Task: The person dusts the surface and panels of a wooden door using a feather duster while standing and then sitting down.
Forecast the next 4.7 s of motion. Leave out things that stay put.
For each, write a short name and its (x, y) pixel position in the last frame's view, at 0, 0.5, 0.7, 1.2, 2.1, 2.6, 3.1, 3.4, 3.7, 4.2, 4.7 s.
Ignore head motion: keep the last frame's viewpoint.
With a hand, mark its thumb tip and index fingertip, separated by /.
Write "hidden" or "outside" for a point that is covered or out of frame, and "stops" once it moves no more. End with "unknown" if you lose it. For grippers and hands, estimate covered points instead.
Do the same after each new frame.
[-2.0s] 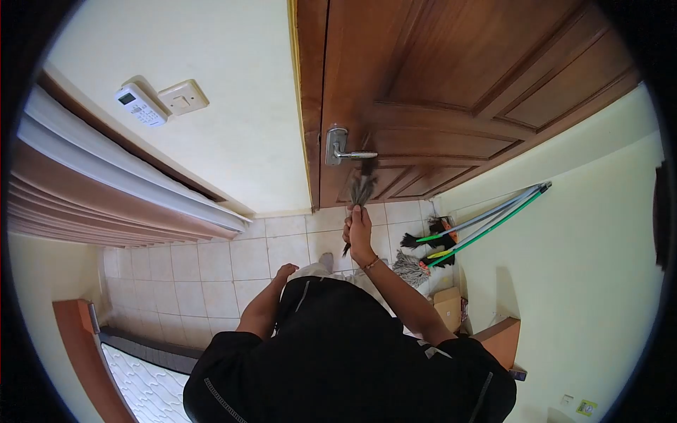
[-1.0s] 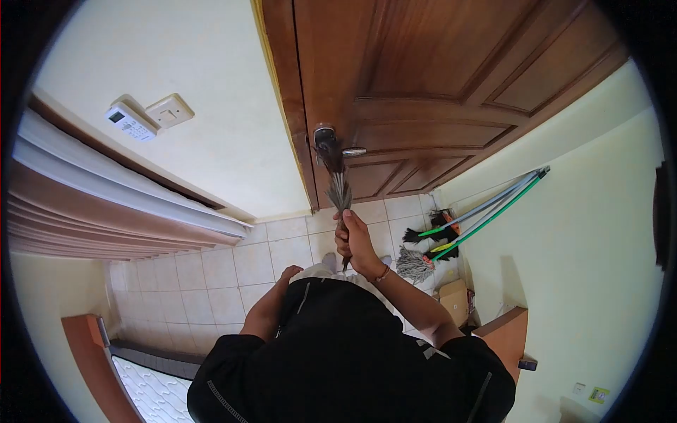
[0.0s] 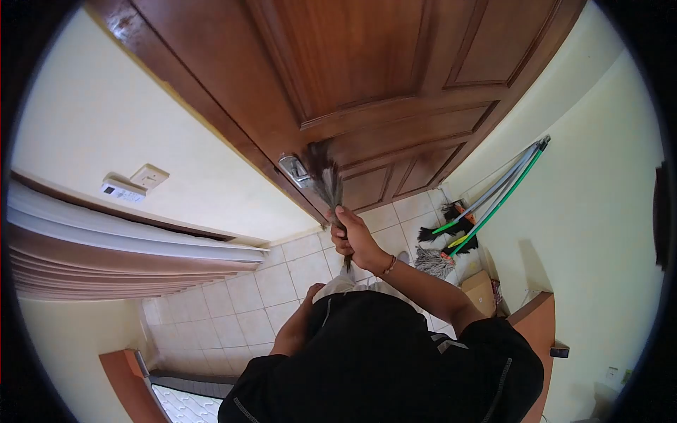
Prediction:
feather duster: (332, 197) (348, 189) (360, 182) (413, 163) (460, 148) (502, 137) (496, 140) (489, 149) (488, 137) (490, 131) (497, 123)
right hand: (340, 208)/(329, 217) (360, 199)/(350, 209) (370, 193)/(360, 201) (417, 179)/(405, 186) (465, 164)/(458, 165) (506, 149)/(495, 148) (494, 150)/(486, 149) (488, 155)/(482, 154) (482, 137)/(476, 138) (484, 131)/(476, 130) (495, 134)/(481, 132)

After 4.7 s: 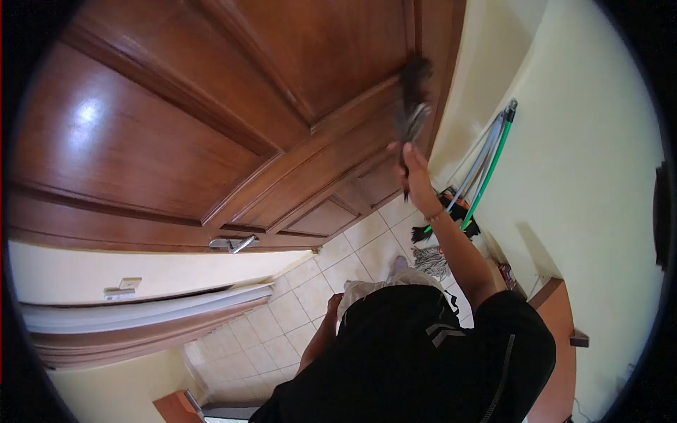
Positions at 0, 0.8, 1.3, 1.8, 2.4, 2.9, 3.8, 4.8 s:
feather duster: (409, 127) (360, 169) (330, 185) (265, 239) (239, 259) (239, 268) (274, 250) (296, 249)
left hand: (345, 294)/(347, 292) (345, 291)/(348, 290) (342, 293)/(343, 292) (331, 303)/(331, 299) (314, 309)/(318, 306) (306, 313)/(310, 310) (298, 323)/(302, 320) (299, 323)/(304, 322)
right hand: (408, 146)/(392, 148) (383, 179)/(379, 202) (354, 204)/(348, 223) (295, 248)/(294, 266) (253, 277)/(253, 289) (253, 279)/(255, 290) (289, 260)/(293, 255) (303, 258)/(304, 265)

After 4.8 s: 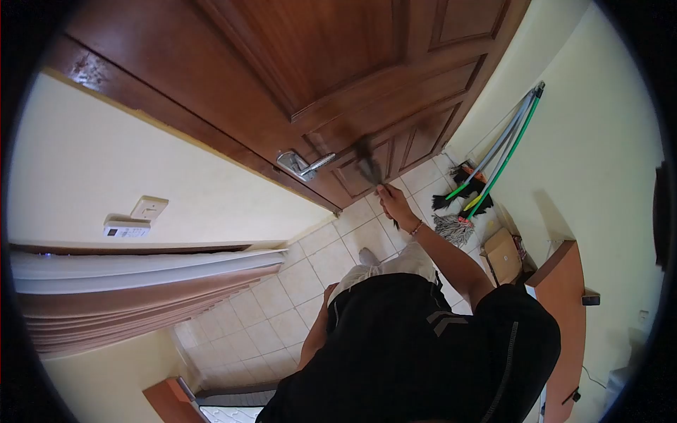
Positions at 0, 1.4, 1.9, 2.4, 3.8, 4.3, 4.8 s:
feather duster: (372, 176) (465, 118) (488, 101) (493, 96) (467, 109) (430, 116) (398, 125)
left hand: (337, 280)/(342, 279) (375, 255)/(371, 249) (387, 247)/(386, 242) (389, 244)/(387, 240) (389, 250)/(386, 245) (383, 255)/(383, 251) (377, 272)/(380, 268)
right hand: (382, 185)/(379, 194) (474, 125)/(469, 137) (494, 114)/(494, 125) (505, 111)/(499, 122) (473, 125)/(470, 133) (443, 125)/(443, 121) (416, 133)/(412, 125)

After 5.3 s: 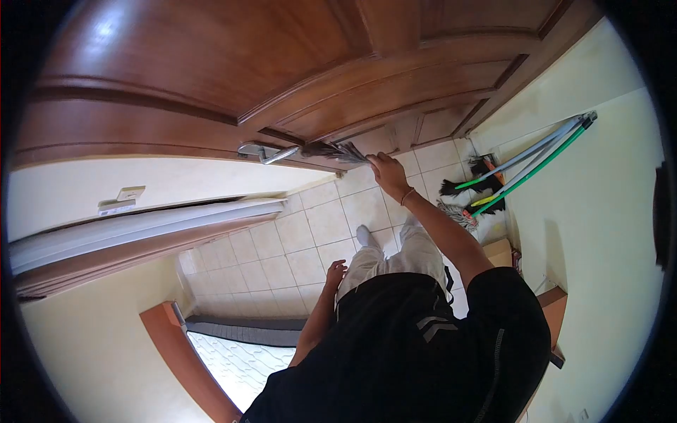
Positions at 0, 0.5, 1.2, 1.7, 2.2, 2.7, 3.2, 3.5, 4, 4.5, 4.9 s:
feather duster: (347, 153) (334, 174) (372, 170) (396, 162) (414, 153) (450, 138) (481, 132) (478, 135) (501, 135) (475, 136) (470, 139)
left hand: (342, 262)/(345, 259) (321, 262)/(325, 258) (302, 264)/(308, 260) (317, 260)/(320, 255) (324, 258)/(329, 255) (338, 242)/(343, 239) (352, 236)/(356, 233) (363, 237)/(365, 231) (369, 230)/(371, 224) stops
right hand: (372, 165)/(369, 160) (345, 185)/(349, 180) (367, 182)/(370, 183) (391, 172)/(391, 177) (416, 166)/(417, 167) (456, 152)/(454, 156) (487, 141)/(479, 152) (490, 142)/(481, 156) (503, 149)/(490, 156) (491, 148)/(482, 160) (478, 150)/(468, 163)

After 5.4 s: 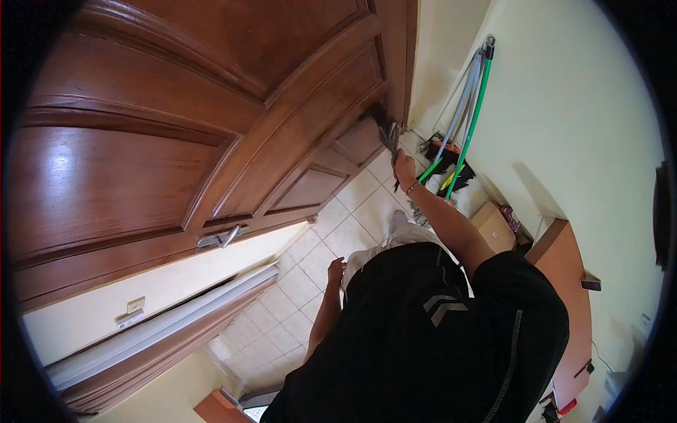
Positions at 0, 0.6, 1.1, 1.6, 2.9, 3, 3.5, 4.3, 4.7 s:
feather duster: (390, 141) (370, 161) (358, 168) (327, 195) (289, 232) (284, 236) (270, 248) (258, 261) (257, 264)
left hand: (345, 262)/(346, 257) (343, 263)/(346, 258) (344, 265)/(345, 259) (337, 270)/(337, 264) (314, 312)/(318, 307) (314, 316)/(317, 311) stops
right hand: (399, 149)/(392, 164) (382, 161)/(383, 177) (366, 177)/(369, 185) (344, 195)/(347, 204) (297, 235)/(300, 244) (292, 243)/(297, 250) (282, 258)/(288, 261) (270, 271)/(277, 269) (269, 273)/(276, 273)

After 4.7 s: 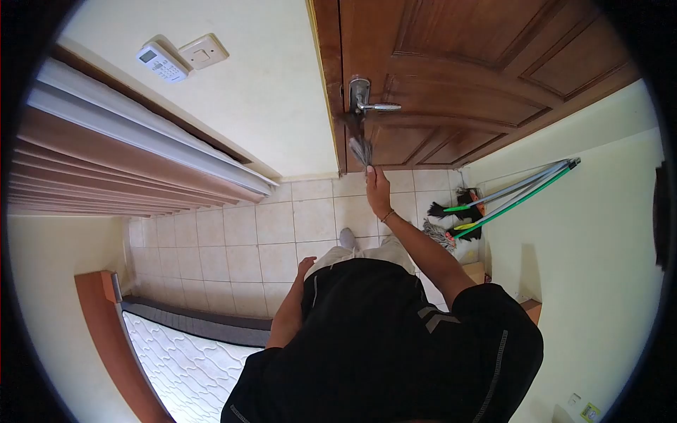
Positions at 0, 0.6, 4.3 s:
feather duster: (362, 151) (352, 136) hidden
right hand: (370, 168)/(368, 174) (356, 158)/(356, 168) unknown

